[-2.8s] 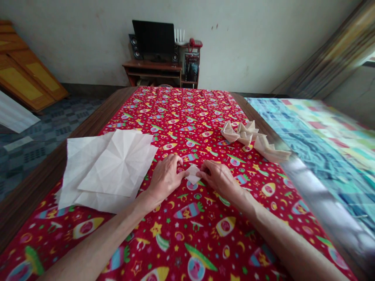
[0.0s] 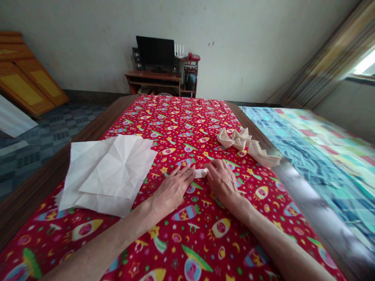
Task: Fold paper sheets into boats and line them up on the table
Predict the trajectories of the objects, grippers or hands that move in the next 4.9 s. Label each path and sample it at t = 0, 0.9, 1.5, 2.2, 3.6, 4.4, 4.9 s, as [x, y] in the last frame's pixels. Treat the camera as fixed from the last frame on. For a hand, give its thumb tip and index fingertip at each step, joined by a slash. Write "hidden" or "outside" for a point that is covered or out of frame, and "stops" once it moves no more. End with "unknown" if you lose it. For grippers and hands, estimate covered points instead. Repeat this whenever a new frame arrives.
small folded paper boat: [200, 173] [194, 174] [194, 172] [192, 176] [194, 173] [203, 171] [232, 132]
left hand: [180, 188]/[198, 176] [166, 188]/[185, 177] [184, 170]/[188, 159] [191, 169]/[193, 174] [196, 166]/[195, 166] [191, 163]/[194, 159] [192, 170]/[196, 169]
right hand: [208, 172]/[204, 169] [212, 185]/[204, 177] [205, 174]/[205, 175] [198, 175]/[200, 174] [202, 170]/[202, 168] [204, 167]/[201, 169] [236, 128]/[235, 129]

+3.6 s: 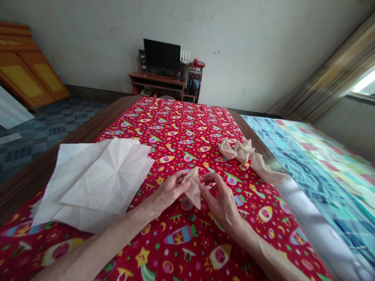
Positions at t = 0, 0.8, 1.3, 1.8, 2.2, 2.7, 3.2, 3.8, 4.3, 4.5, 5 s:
small folded paper boat: [193, 187] [202, 185] [235, 143] [231, 145] [229, 146] [227, 148] stops
large white creased paper sheet: [112, 174] [112, 174] [112, 174] [112, 174] [112, 174] [112, 174] [112, 174] [112, 174] [115, 181] [114, 181] [111, 185]
left hand: [196, 181]/[194, 179] [190, 177]/[193, 171] [191, 184]/[196, 183] [190, 185]/[196, 184] [191, 186]/[196, 185] [190, 186]/[196, 185] [189, 186]/[197, 185] [149, 186]/[162, 173] [107, 202]/[117, 179] [106, 207]/[119, 180] [81, 181]/[104, 172]
right hand: [202, 185]/[202, 182] [204, 181]/[201, 182] [239, 139]/[238, 141] [236, 142]/[234, 145] [233, 145]/[231, 147] [230, 146]/[230, 150] [232, 141]/[232, 145] [204, 192]/[208, 198] stops

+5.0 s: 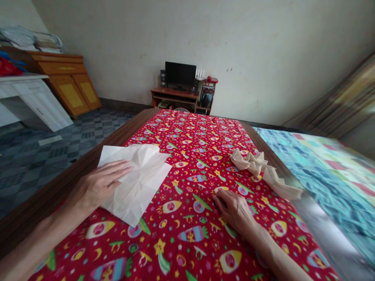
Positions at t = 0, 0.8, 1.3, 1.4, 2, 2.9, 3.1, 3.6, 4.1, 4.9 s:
left hand: [118, 175]/[134, 170] [195, 198]/[201, 198] [178, 194]/[194, 190] [182, 195]/[194, 195] [188, 204]/[192, 205] [190, 191]/[184, 196] [189, 190]/[183, 196] [189, 188]/[183, 195] [204, 200]/[212, 193] [211, 214]/[220, 200]
right hand: [216, 197]/[219, 204] [220, 201]/[214, 191] [224, 201]/[216, 201] [225, 202]/[217, 202] [223, 206]/[218, 208] [221, 195]/[225, 205] stops

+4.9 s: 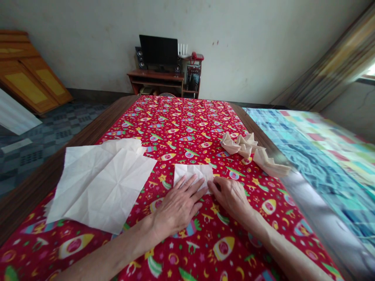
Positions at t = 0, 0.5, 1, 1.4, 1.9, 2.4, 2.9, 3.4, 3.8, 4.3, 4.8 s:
small white creased paper sheet: [194, 178] [194, 177] [193, 178] [195, 179] [194, 179] [194, 178] [191, 186] [198, 197] [198, 189] [197, 187] [196, 186]
left hand: [203, 205]/[211, 189] [201, 206]/[207, 187] [200, 201]/[197, 178] [190, 191]/[190, 172] [176, 192]/[181, 173] [182, 192]/[185, 188] [179, 194]/[188, 181] [183, 211]/[194, 206] [185, 198]/[188, 200] [186, 188]/[181, 196] [186, 186]/[178, 193]
right hand: [212, 182]/[216, 190] [204, 217]/[202, 189] [201, 197]/[197, 177] [199, 197]/[198, 174] [210, 216]/[205, 191] [192, 200]/[188, 193] [202, 200]/[191, 196] [217, 201]/[209, 201] [214, 202]/[212, 205] [211, 190]/[219, 202] [211, 187]/[215, 195]

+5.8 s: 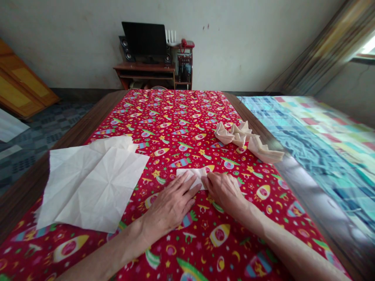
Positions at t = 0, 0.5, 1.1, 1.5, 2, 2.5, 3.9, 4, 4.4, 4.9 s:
left hand: [193, 199]/[202, 186] [194, 200]/[202, 186] [185, 203]/[193, 189] [193, 196]/[196, 178] [184, 209]/[190, 188] [177, 195]/[182, 192] [189, 196]/[190, 198] [188, 194]/[186, 197] [184, 189]/[181, 196] [185, 189]/[181, 196]
right hand: [206, 178]/[212, 186] [209, 181]/[208, 179] [209, 212]/[200, 189] [197, 199]/[194, 176] [205, 214]/[199, 189] [206, 183]/[211, 181] [204, 193]/[201, 194] [205, 192]/[202, 193] [206, 202]/[199, 193] [208, 201]/[200, 190]

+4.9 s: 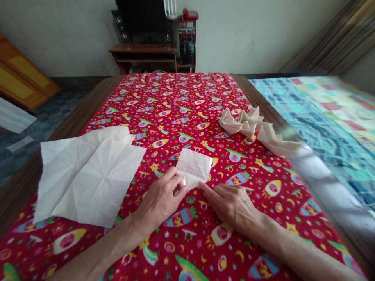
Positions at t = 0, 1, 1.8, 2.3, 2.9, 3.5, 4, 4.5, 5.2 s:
small white creased paper sheet: [193, 169] [194, 169] [193, 169] [192, 168] [194, 163] [191, 159] [190, 161] [192, 171] [187, 166]
left hand: [185, 184]/[181, 192] [186, 185]/[197, 172] [173, 195]/[195, 186] [191, 194]/[198, 188] [179, 171]/[184, 169] [180, 172]/[187, 169] [177, 173]/[187, 168] [175, 184]/[189, 175] [172, 191]/[189, 178]
right hand: [210, 197]/[201, 185] [209, 194]/[201, 185] [212, 193]/[206, 182] [212, 185]/[208, 183] [217, 182]/[207, 172] [211, 173]/[202, 166] [211, 172]/[201, 167] [201, 196]/[197, 196] [193, 170]/[197, 173]

